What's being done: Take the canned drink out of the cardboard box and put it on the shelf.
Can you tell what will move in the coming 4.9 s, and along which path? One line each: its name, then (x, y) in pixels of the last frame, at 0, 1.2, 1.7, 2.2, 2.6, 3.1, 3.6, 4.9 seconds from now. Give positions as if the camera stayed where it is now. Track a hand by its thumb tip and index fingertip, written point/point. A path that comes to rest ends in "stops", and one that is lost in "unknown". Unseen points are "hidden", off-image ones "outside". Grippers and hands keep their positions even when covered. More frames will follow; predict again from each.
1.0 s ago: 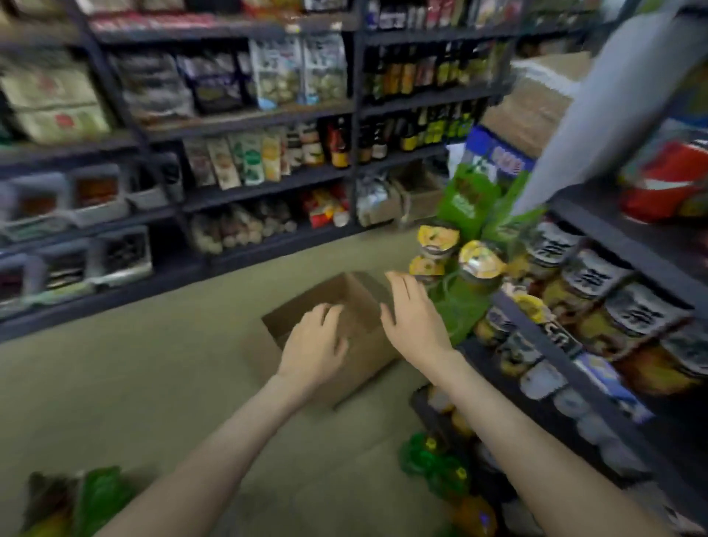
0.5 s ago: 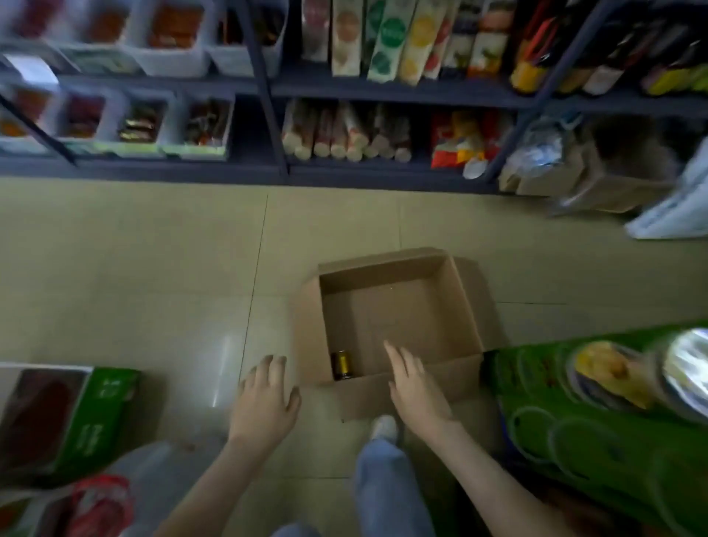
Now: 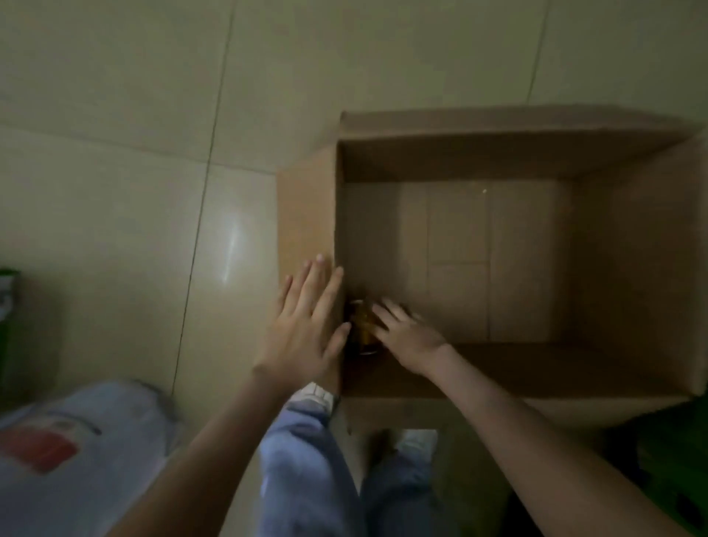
gold Red Bull can: (362, 327) outside hidden hidden hidden hidden hidden hidden
left hand: (349, 321)/(339, 267) (564, 406)/(664, 253) unknown
right hand: (394, 335)/(356, 313) outside unknown

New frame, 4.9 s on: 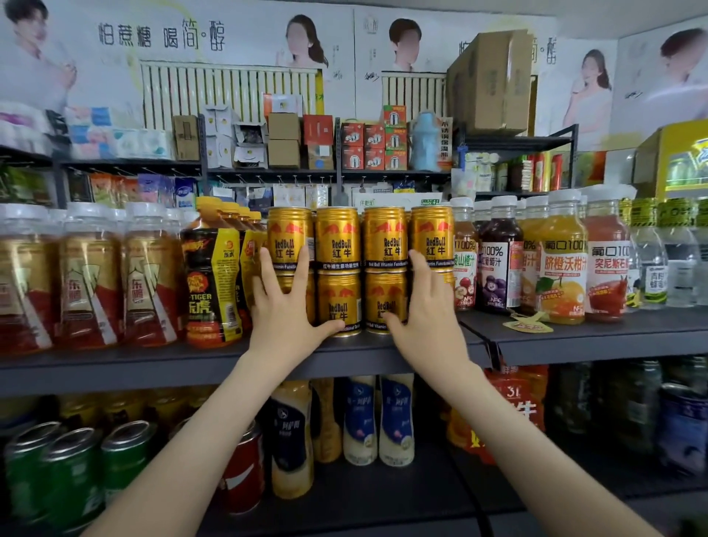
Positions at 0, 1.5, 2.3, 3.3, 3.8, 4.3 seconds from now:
left hand: (346, 321)/(302, 242) (320, 316)/(303, 244) (120, 322)/(96, 261) outside outside (58, 316)/(43, 260)
right hand: (385, 310)/(413, 247) (350, 317)/(368, 254) (164, 311)/(197, 235) (118, 297)/(110, 234) (113, 297)/(92, 237) (71, 312)/(70, 250)

